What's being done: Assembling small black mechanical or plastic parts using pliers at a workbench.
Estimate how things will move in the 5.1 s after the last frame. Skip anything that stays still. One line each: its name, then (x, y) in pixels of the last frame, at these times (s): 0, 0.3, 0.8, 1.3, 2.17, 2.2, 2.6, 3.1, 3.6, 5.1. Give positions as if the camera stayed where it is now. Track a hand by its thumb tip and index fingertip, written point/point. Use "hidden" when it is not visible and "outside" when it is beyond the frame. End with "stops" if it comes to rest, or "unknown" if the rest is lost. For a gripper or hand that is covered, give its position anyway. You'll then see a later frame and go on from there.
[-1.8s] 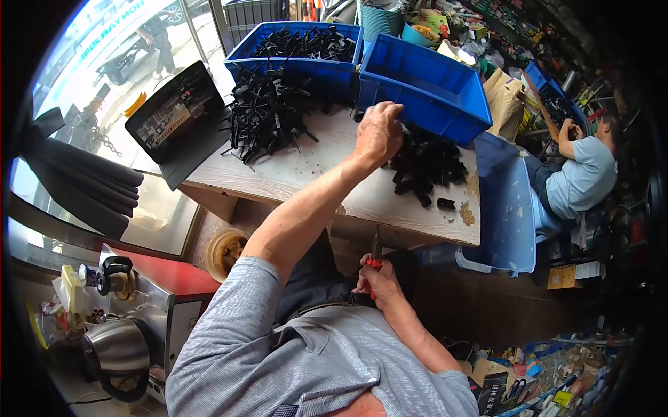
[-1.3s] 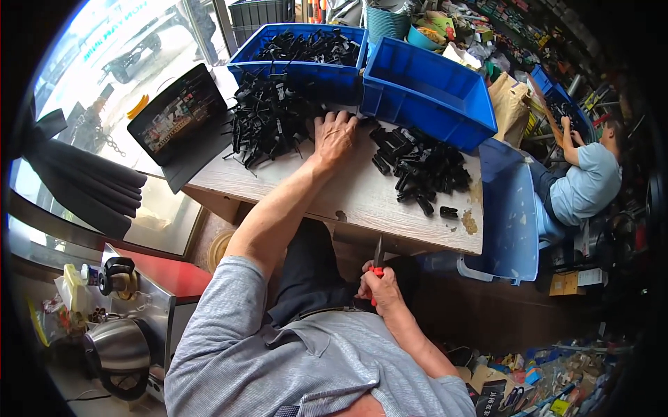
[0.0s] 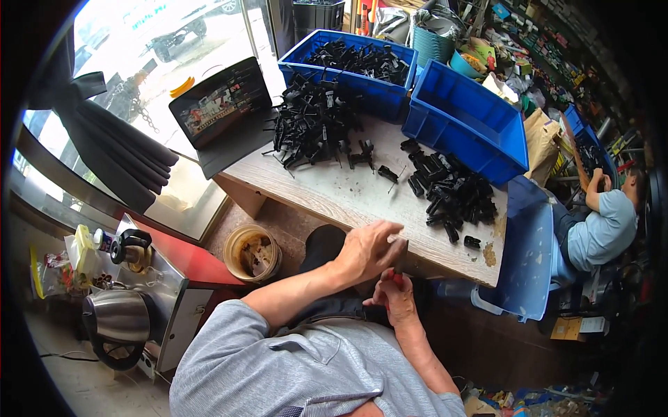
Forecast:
red-handled pliers: (395, 273) (398, 274) (407, 271) (415, 269) (404, 273) (404, 273) (409, 269) (406, 266) (409, 261) (387, 268)
small black plastic part: (387, 174) (389, 175) (390, 202) (389, 266) (382, 275) (382, 276) (383, 272) (380, 274) (380, 250) (390, 234)
left hand: (401, 243)/(399, 229) (402, 187)/(394, 171) (396, 202)/(392, 200) (384, 253)/(389, 247) (385, 268)/(385, 272) (384, 268)/(385, 272) (377, 266)/(385, 266) (374, 288)/(381, 267) (376, 262)/(374, 251) (386, 239)/(384, 233)
right hand: (381, 280)/(379, 279) (384, 281)/(385, 285) (393, 275)/(391, 280) (398, 272)/(398, 265) (385, 275)/(389, 279) (384, 275)/(388, 279) (390, 268)/(392, 277) (390, 263)/(390, 274) (392, 262)/(390, 273) (371, 278)/(372, 269)

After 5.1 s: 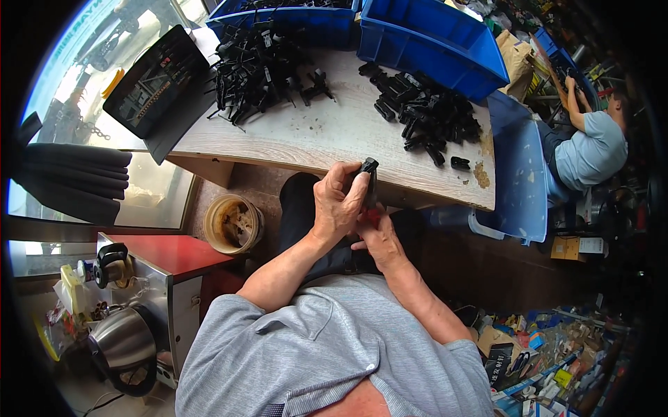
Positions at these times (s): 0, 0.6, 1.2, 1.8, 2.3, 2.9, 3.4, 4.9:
red-handled pliers: (373, 206) (374, 210) (388, 203) (390, 203) (393, 199) (400, 195) (406, 193) (402, 196)
small black plastic part: (367, 168) (371, 171) (411, 101) hidden hidden hidden hidden hidden
small black plastic part: hidden hidden hidden hidden (348, 111) (378, 181) (377, 192) (373, 202)
left hand: (364, 174)/(360, 168) (368, 179)/(364, 172) (417, 108)/(409, 97) (333, 115)/(338, 97) (346, 119)/(344, 104) (374, 186)/(376, 163) (373, 188)/(379, 175) (362, 201)/(373, 195)
right hand: (357, 221)/(356, 210) (360, 217)/(356, 214) (373, 213)/(369, 209) (376, 214)/(372, 210) (377, 207)/(374, 212) (383, 195)/(376, 197) (389, 202)/(390, 191) (383, 198)/(384, 202)

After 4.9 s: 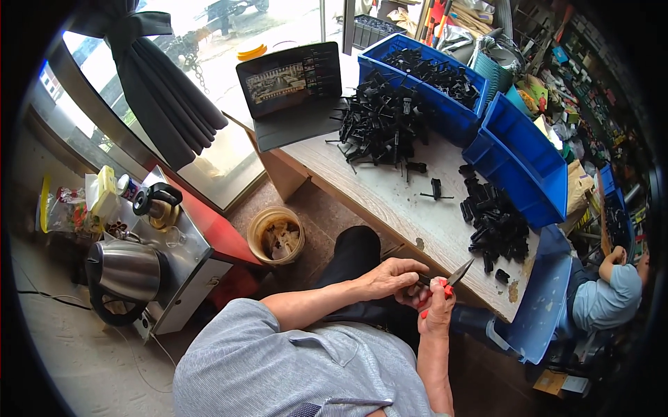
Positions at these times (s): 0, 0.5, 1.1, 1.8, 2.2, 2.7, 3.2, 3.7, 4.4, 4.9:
red-handled pliers: (448, 285) (443, 286) (440, 281) (420, 281) (419, 282) (420, 286) (435, 285) (435, 284) (456, 284) (443, 288)
small black plastic part: (424, 280) (418, 285) (422, 255) (432, 248) (433, 250) (434, 253) (506, 204) hidden hidden hidden
small black plastic part: (436, 189) (436, 189) (436, 189) (436, 189) (436, 189) (436, 189) (436, 189) (451, 203) (451, 274) (433, 288)
left hand: (418, 276)/(426, 275) (411, 299)/(424, 279) (416, 261)/(417, 254) (427, 254)/(425, 246) (428, 256)/(427, 248) (429, 258)/(428, 251) (503, 214)/(502, 197) (437, 205)/(444, 200) (432, 258)/(437, 259) (430, 274)/(432, 278)
right hand: (433, 281)/(431, 284) (431, 280)/(428, 281) (427, 281)/(423, 283) (405, 283)/(406, 273) (403, 286)/(404, 277) (403, 288)/(400, 286) (422, 286)/(419, 282) (423, 287)/(418, 284) (441, 280)/(439, 276) (427, 290)/(425, 290)

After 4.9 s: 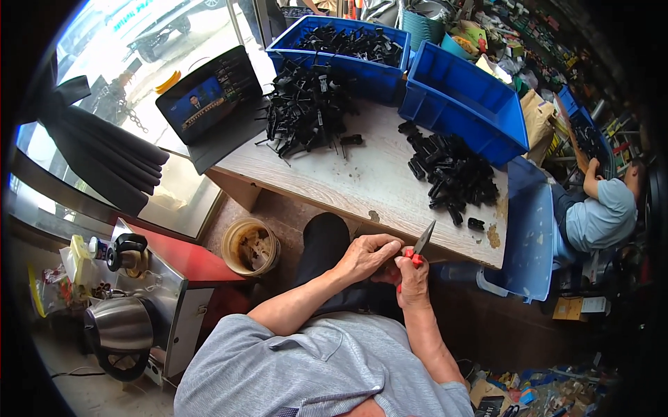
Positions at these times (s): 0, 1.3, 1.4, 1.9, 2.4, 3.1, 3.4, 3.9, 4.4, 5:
red-handled pliers: (416, 252) (407, 260) (409, 258) (419, 251) (417, 252) (407, 250) (396, 251) (393, 253) (393, 251) (414, 254)
small black plastic part: (395, 259) (384, 266) (383, 265) (389, 259) (391, 263) (381, 223) (393, 217) (397, 218) (400, 217) hidden
left hand: (397, 242)/(402, 245) (388, 257)/(389, 261) (389, 254)/(389, 260) (384, 270)/(396, 249) (390, 276)/(394, 256) (379, 231)/(378, 223) (389, 225)/(387, 215) (392, 226)/(390, 217) (397, 222)/(394, 216) (370, 147)/(373, 135)
right hand: (400, 258)/(398, 259) (389, 263)/(392, 268) (391, 260)/(393, 266) (404, 249)/(404, 253) (401, 251)/(400, 253) (394, 255)/(389, 257) (381, 257)/(378, 252) (377, 260)/(375, 255) (380, 257)/(376, 261) (401, 260)/(397, 256)

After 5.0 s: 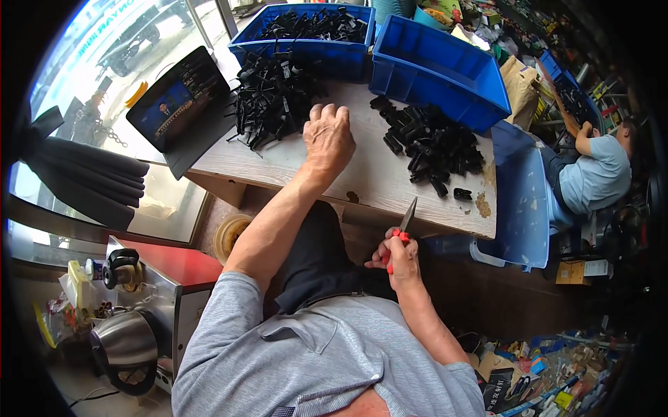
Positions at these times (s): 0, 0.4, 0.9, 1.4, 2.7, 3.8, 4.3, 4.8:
red-handled pliers: (402, 231) (401, 227) (410, 227) (401, 232) (393, 236) (396, 231) (398, 227) (379, 233)
small black plastic part: (326, 113) (351, 145) (378, 227) (370, 242) (370, 243) (370, 247) (368, 213) (371, 198)
left hand: (345, 126)/(347, 114) (359, 156)/(369, 143) (378, 231)/(384, 210) (371, 233)/(375, 227) (375, 233)/(372, 239) (371, 263)/(373, 236) (367, 223)/(363, 213) (367, 203)/(367, 198)
right hand: (389, 239)/(385, 236) (388, 235)/(385, 233) (393, 230)/(391, 223) (384, 241)/(382, 234) (375, 241)/(379, 240) (378, 231)/(378, 236) (383, 230)/(382, 238) (365, 241)/(362, 232)

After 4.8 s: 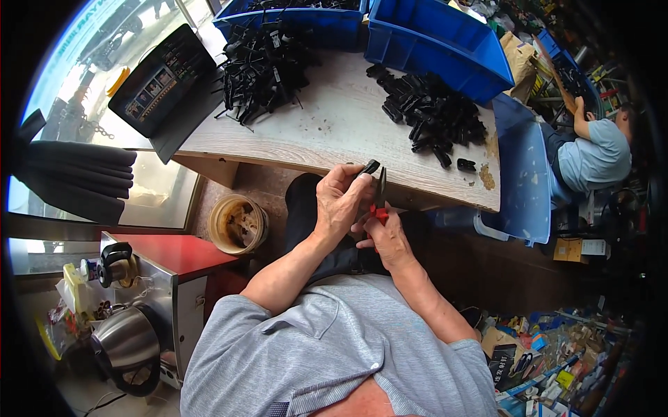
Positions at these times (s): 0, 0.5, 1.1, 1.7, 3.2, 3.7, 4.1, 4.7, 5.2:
red-handled pliers: (379, 206) (378, 207) (379, 211) (383, 203) (396, 208) (395, 209) (395, 210) (406, 201) (410, 197)
small black plastic part: hidden hidden hidden hidden hidden (334, 121) (333, 128) (390, 185) (372, 192)
left hand: (366, 175)/(365, 170) (372, 176)/(367, 169) (374, 179)/(368, 172) (379, 169)/(372, 163) (335, 124)/(337, 108) (339, 134)/(346, 118) (336, 134)/(337, 113) (380, 191)/(380, 166) (373, 184)/(382, 175)
right hand: (365, 215)/(361, 206) (365, 222)/(361, 207) (359, 216)/(357, 215) (368, 216)/(365, 214) (381, 214)/(378, 214) (380, 215)/(377, 217) (379, 214)/(377, 220) (389, 198)/(382, 205) (389, 198)/(390, 195)

